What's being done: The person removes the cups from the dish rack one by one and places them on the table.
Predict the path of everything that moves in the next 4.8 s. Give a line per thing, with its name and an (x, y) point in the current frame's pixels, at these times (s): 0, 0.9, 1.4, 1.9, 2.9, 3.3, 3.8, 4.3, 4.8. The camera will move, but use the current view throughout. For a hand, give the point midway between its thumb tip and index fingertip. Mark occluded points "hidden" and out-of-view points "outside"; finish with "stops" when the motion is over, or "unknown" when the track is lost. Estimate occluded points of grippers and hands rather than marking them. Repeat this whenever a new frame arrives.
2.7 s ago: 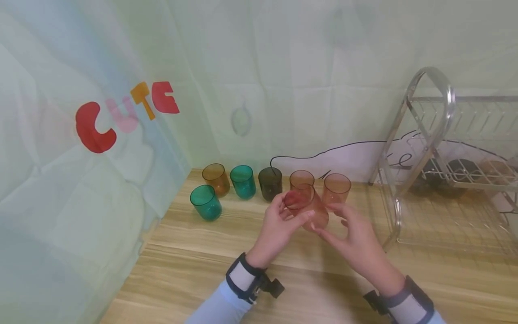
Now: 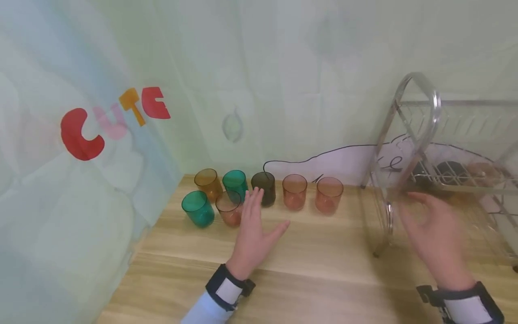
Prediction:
dark gray translucent cup: (417, 180) (413, 179) (411, 181) (409, 184) (424, 219) (420, 233) (396, 237) (356, 223) (336, 202)
left hand: (263, 204) (277, 217) stops
right hand: (389, 198) (391, 179) unknown

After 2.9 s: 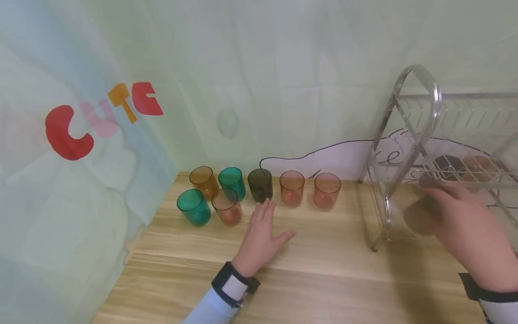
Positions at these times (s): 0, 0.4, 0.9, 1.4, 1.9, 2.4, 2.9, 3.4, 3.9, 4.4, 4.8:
dark gray translucent cup: (423, 214) (419, 230) (396, 234) (356, 221) (336, 199) (319, 196) (310, 199) (304, 201) (287, 202) (268, 208) (261, 209)
right hand: (408, 201) (404, 215) (381, 226) (346, 215) (330, 204) (315, 203) (309, 207) (303, 211) stops

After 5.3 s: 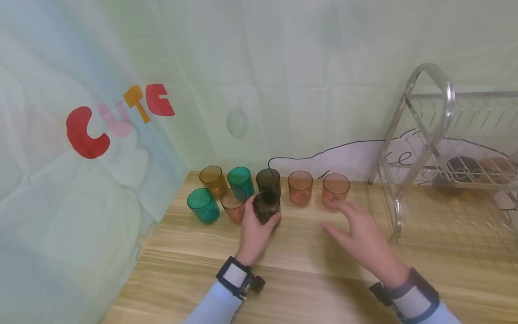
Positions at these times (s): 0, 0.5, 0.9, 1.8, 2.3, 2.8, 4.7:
dark gray translucent cup: (456, 176) (456, 176) (456, 176) (456, 176) (456, 176) (451, 172) (447, 202)
left hand: (258, 203) (256, 204) (260, 198) (296, 214) (298, 220) (298, 222) (293, 222)
right hand: (313, 212) (317, 212) (331, 206) (418, 191) (425, 169) (429, 165) (422, 199)

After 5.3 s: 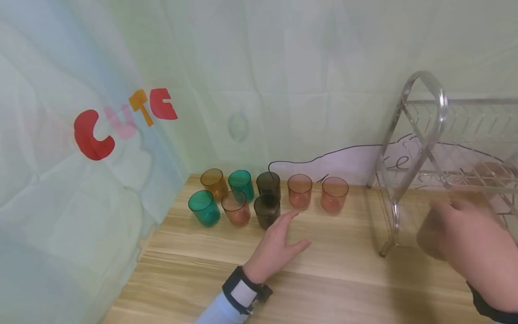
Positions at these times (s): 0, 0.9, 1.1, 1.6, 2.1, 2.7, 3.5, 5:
dark gray translucent cup: (435, 233) (368, 227) (349, 220) (325, 203) (317, 208) (316, 210) (306, 212) (297, 212)
left hand: (295, 223) (292, 214) (288, 210) (288, 211) (294, 210) (292, 207) (295, 203) (289, 207)
right hand: (422, 221) (356, 217) (340, 210) (324, 200) (316, 207) (316, 214) (313, 222) (315, 227)

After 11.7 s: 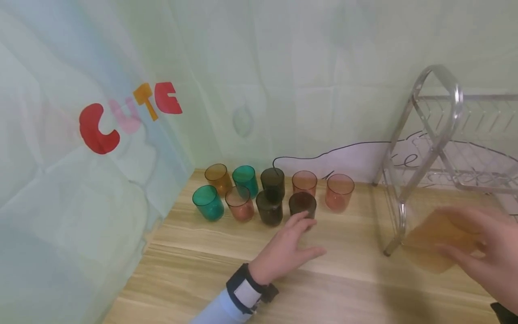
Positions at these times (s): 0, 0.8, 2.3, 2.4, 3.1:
amber translucent cup: (441, 240) (349, 209) (330, 207) stops
left hand: (310, 233) (293, 204) (301, 204) (302, 204) (303, 196)
right hand: (420, 226) (343, 204) (328, 210) (328, 211) (326, 215)

